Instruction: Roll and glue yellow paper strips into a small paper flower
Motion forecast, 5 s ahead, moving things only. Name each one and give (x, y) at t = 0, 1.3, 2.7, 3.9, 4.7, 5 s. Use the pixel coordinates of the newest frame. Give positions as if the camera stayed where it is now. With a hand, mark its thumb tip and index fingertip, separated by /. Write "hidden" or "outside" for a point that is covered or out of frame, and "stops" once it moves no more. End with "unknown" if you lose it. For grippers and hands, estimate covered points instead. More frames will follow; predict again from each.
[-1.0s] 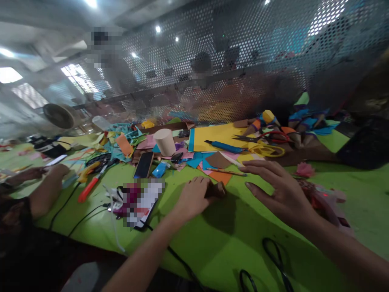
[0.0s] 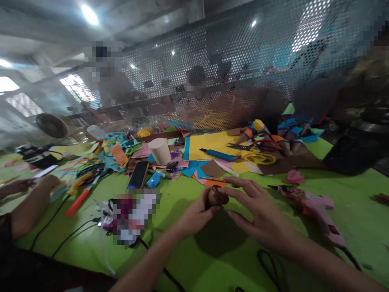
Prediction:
brown paper cone: (216, 197) (206, 212) stops
yellow paper strip: (250, 156) (250, 156) (250, 156) (223, 169) (221, 180) (221, 185)
right hand: (232, 209)/(218, 195) (243, 192)/(233, 186) (272, 155)/(267, 149) (225, 167)/(226, 174) (228, 185)/(222, 180) (234, 187)/(226, 185)

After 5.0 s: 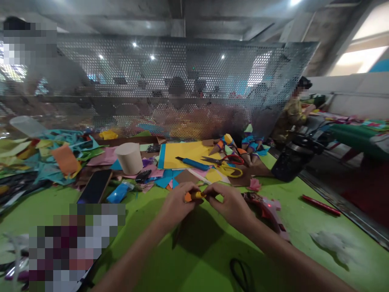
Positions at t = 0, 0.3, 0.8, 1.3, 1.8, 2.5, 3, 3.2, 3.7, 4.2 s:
yellow paper strip: (198, 195) (203, 190) (199, 190) (198, 189) (201, 188) (205, 187) stops
left hand: (198, 200)/(200, 194) (199, 193)/(195, 179) (204, 193)/(199, 178) (204, 192)/(193, 185) (206, 191)/(197, 185) (206, 193)/(198, 193) (206, 195)/(202, 199) (207, 196)/(202, 199) (208, 197)/(202, 200) (206, 195)/(199, 199)
right hand: (210, 196)/(203, 195) (218, 187)/(213, 188) (211, 194)/(205, 191) (202, 194)/(203, 192) (204, 193)/(206, 190) (206, 191)/(212, 195) (207, 190)/(212, 194) (207, 189)/(213, 194) (208, 188)/(212, 193) (210, 184)/(210, 190)

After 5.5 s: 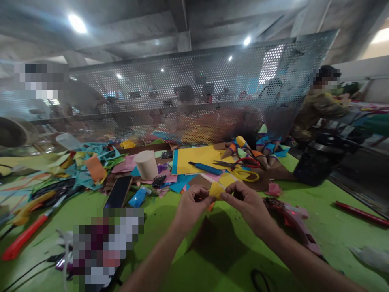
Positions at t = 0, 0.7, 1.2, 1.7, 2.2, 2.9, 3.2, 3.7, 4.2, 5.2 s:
brown paper cone: (203, 232) (203, 232) (203, 232) (203, 232) (204, 227) (205, 222) (205, 219) (217, 203) (214, 204) (213, 206)
yellow paper strip: (216, 190) (218, 191) (218, 192) (211, 190) (214, 192) (227, 190) (226, 191) (231, 190) (226, 194) (223, 200)
left hand: (216, 198)/(209, 200) (218, 199)/(210, 203) (219, 200)/(212, 202) (213, 194)/(206, 188) (217, 202)/(215, 192) (218, 236)/(206, 210) (204, 233)/(206, 220) (223, 212)/(221, 197) (221, 215)/(219, 197) (223, 211)/(220, 198)
right hand: (222, 192)/(226, 195) (221, 193)/(228, 195) (220, 194)/(223, 197) (222, 195)/(221, 188) (222, 202)/(215, 198) (223, 196)/(226, 196) (220, 199)/(224, 198) (224, 199)/(227, 196) (221, 200)/(224, 199) (221, 198)/(220, 201)

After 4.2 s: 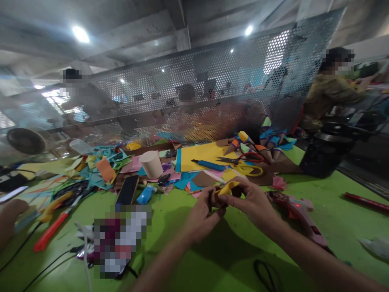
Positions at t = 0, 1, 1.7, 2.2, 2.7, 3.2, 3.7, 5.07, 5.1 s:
brown paper cone: (215, 198) (214, 200) (211, 202) (215, 206) (214, 205) (219, 209) (211, 201) (216, 210) (216, 210)
yellow paper strip: (227, 189) (224, 195) (221, 197) (218, 199) (215, 198) (218, 206) (219, 193) (221, 207) (221, 207)
left hand: (223, 209)/(220, 192) (225, 205)/(222, 193) (209, 192)/(218, 198) (217, 199)/(221, 201) (212, 193)/(219, 192) (217, 197)/(222, 199) (217, 196)/(219, 195) (215, 199)/(223, 207) (215, 199)/(224, 206)
right hand: (221, 195)/(225, 193) (221, 193)/(221, 196) (224, 198)/(216, 195) (237, 205)/(222, 208) (230, 199)/(224, 200) (237, 208)/(231, 212) (224, 194)/(218, 175) (224, 199)/(221, 203) (224, 199)/(221, 203)

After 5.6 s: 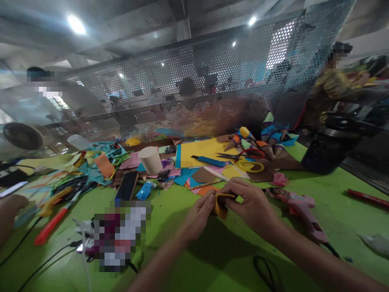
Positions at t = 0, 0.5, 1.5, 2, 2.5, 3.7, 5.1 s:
brown paper cone: (217, 206) (209, 202) hidden hidden hidden (208, 203) (208, 204)
yellow paper strip: (221, 204) (215, 197) (213, 194) (213, 193) hidden (218, 202) (221, 205)
left hand: (216, 194)/(225, 200) (209, 189)/(218, 185) unknown
right hand: (224, 196)/(220, 200) (223, 190)/(224, 190) (163, 242)/(149, 241) (147, 249)/(136, 257) (191, 199)/(196, 192) (224, 201)/(223, 201) (228, 205)/(219, 203)

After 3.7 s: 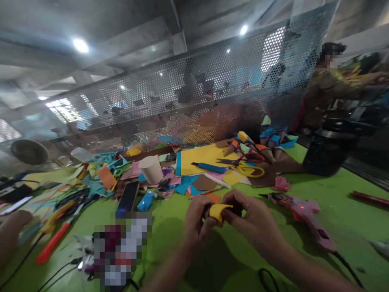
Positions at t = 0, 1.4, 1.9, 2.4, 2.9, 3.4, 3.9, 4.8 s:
yellow paper strip: (218, 212) (221, 214) (221, 215) (221, 216) (219, 218) (218, 219) (221, 222) (206, 212)
left hand: (213, 218)/(215, 210) (217, 224)/(215, 212) (216, 223)/(215, 212) (217, 221)/(216, 210) (225, 221)/(220, 213) (223, 223)/(218, 212) (228, 229)/(222, 212) (214, 215)/(211, 204)
right hand: (223, 210)/(223, 211) (228, 215)/(219, 213) (230, 217)/(218, 212) (225, 214)/(219, 214) (228, 217)/(218, 217) (225, 216)/(218, 213) (231, 218)/(220, 217) (225, 214)/(211, 210)

